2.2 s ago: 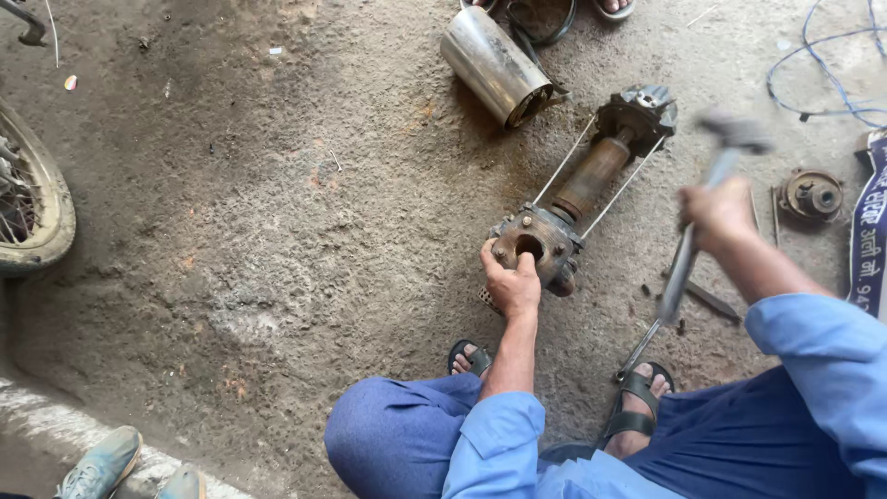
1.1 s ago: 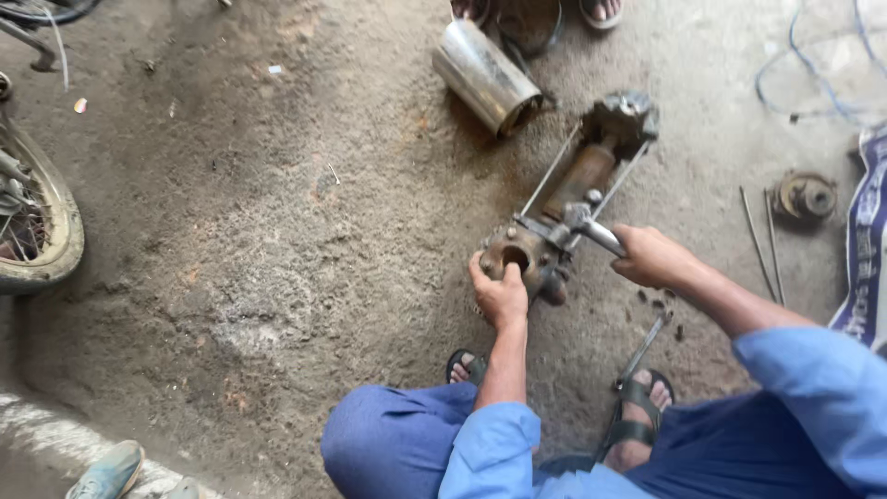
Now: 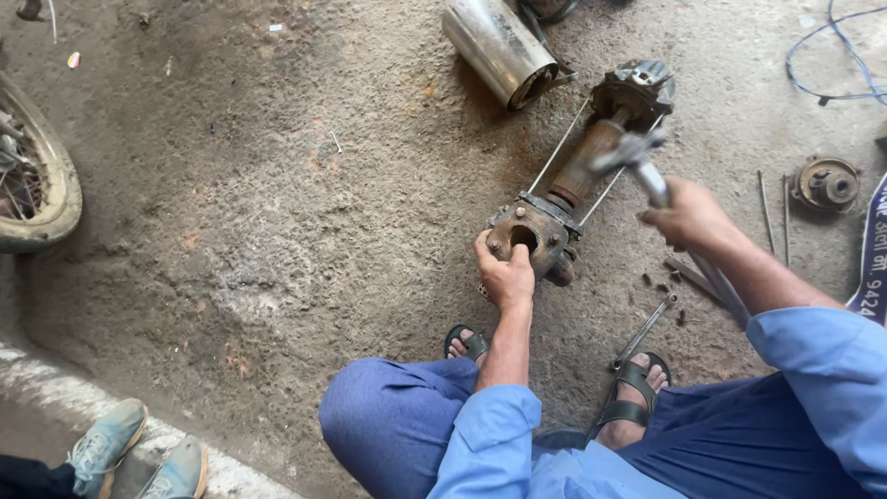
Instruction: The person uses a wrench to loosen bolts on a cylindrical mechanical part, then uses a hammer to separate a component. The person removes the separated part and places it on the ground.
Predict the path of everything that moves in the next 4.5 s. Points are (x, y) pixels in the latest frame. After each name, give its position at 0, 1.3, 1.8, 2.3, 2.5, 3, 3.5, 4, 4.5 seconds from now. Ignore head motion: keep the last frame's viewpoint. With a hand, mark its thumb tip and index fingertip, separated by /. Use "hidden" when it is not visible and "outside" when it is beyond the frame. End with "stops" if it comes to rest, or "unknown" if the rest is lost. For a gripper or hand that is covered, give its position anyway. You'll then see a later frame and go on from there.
ball-peen hammer with steel handle: (668, 208) (724, 215) (671, 258) (666, 245) (670, 248) stops
cast iron pump casing with flange and strainer: (528, 245) (503, 270) (483, 283) (462, 280) (464, 279) (460, 264) (438, 216) (386, 238) (427, 256)
left hand: (517, 245)/(489, 231) (491, 266)/(470, 250) (467, 276)/(452, 255) (433, 251)/(420, 239) (432, 254)/(416, 249) (462, 265)/(444, 246) (451, 264)/(438, 261) (392, 271)/(356, 262) (479, 280)/(460, 286)
right hand: (644, 219)/(653, 206) (694, 223)/(704, 209) (663, 269)/(657, 261) (672, 242)/(663, 239) (674, 246)/(666, 242) (677, 258)/(662, 245) (677, 257)/(660, 247) (673, 247)/(658, 239) (667, 254)/(657, 243)

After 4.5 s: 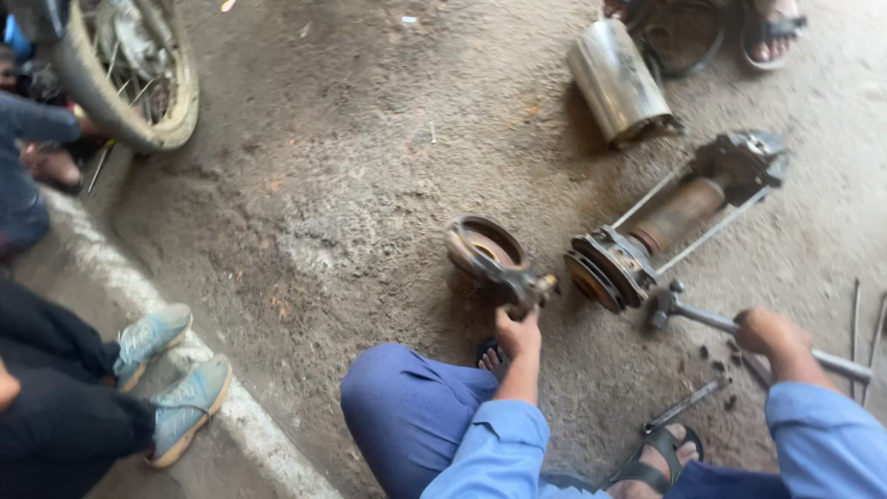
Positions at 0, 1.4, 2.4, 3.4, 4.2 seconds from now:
cast iron pump casing with flange and strainer: (493, 261) (505, 268) (500, 282) (464, 300) (493, 270)
left hand: (537, 299)/(515, 299) (542, 326)/(525, 314) (496, 283)/(462, 277) (443, 323)/(439, 322) (487, 258)/(439, 259)
right hand: (739, 332)/(728, 319) (706, 325)/(699, 306) (683, 298)/(682, 280) (652, 290)/(664, 272) (655, 289)/(658, 275)

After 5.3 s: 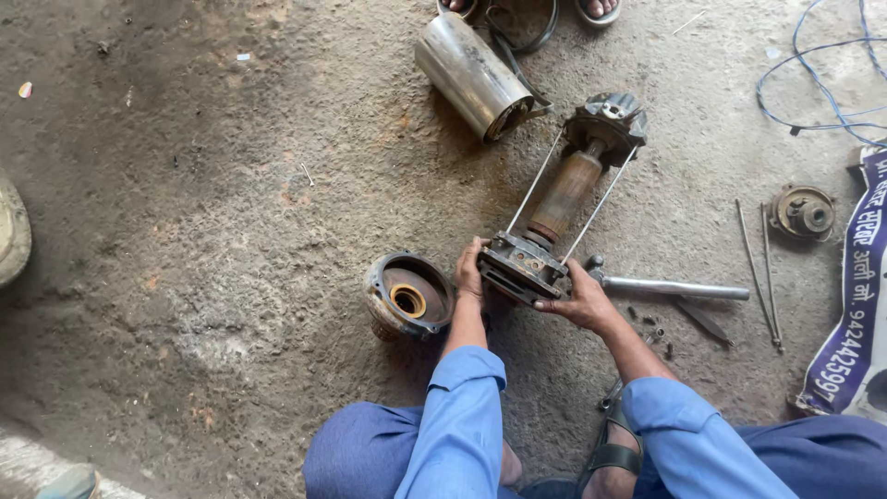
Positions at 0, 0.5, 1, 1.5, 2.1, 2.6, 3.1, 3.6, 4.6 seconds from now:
rusty pump rotor assembly with impeller and tie rods: (565, 198) (573, 215) (602, 294) (592, 254) (624, 211) (595, 221) (596, 219) (589, 221) (569, 195)
left hand: (473, 224)/(491, 226) (475, 240)/(495, 238) (561, 256)/(548, 260) (567, 193)/(560, 201) (652, 129)/(631, 139) (620, 133)/(578, 168) (607, 149)/(575, 144) (605, 154)/(572, 141) (550, 125)/(531, 126)
right hand: (532, 308)/(559, 255) (572, 294)/(578, 262) (689, 250)/(635, 241) (701, 224)/(635, 235) (749, 223)/(663, 215) (695, 256)/(623, 264) (691, 243)/(637, 264) (717, 253)/(654, 258) (690, 247)/(661, 248)

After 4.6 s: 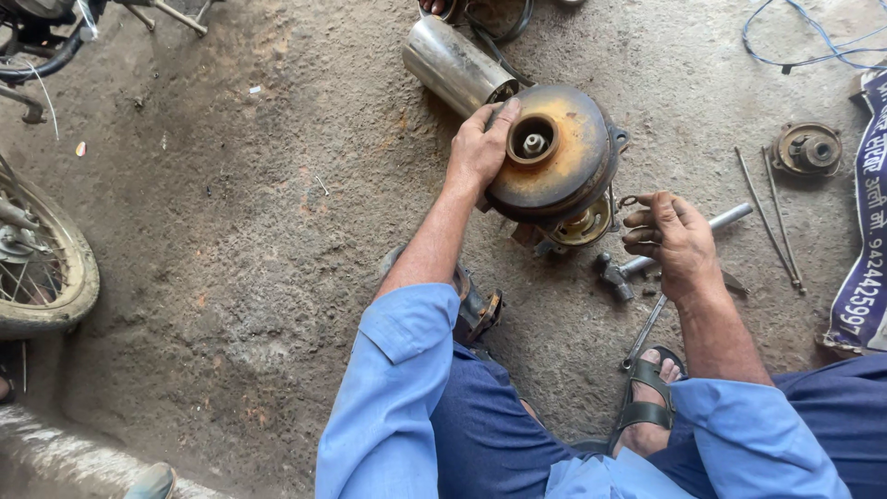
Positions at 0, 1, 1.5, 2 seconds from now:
rusty pump rotor assembly with impeller and tie rods: (554, 166) (514, 187) (491, 197) (560, 184)
left hand: (515, 101)/(504, 106) (443, 132)/(452, 137) (425, 153)/(434, 155) (470, 185)/(457, 176)
right hand: (665, 193)/(642, 200) (560, 209)/(561, 166) (512, 210)/(520, 206) (543, 221)/(558, 204)

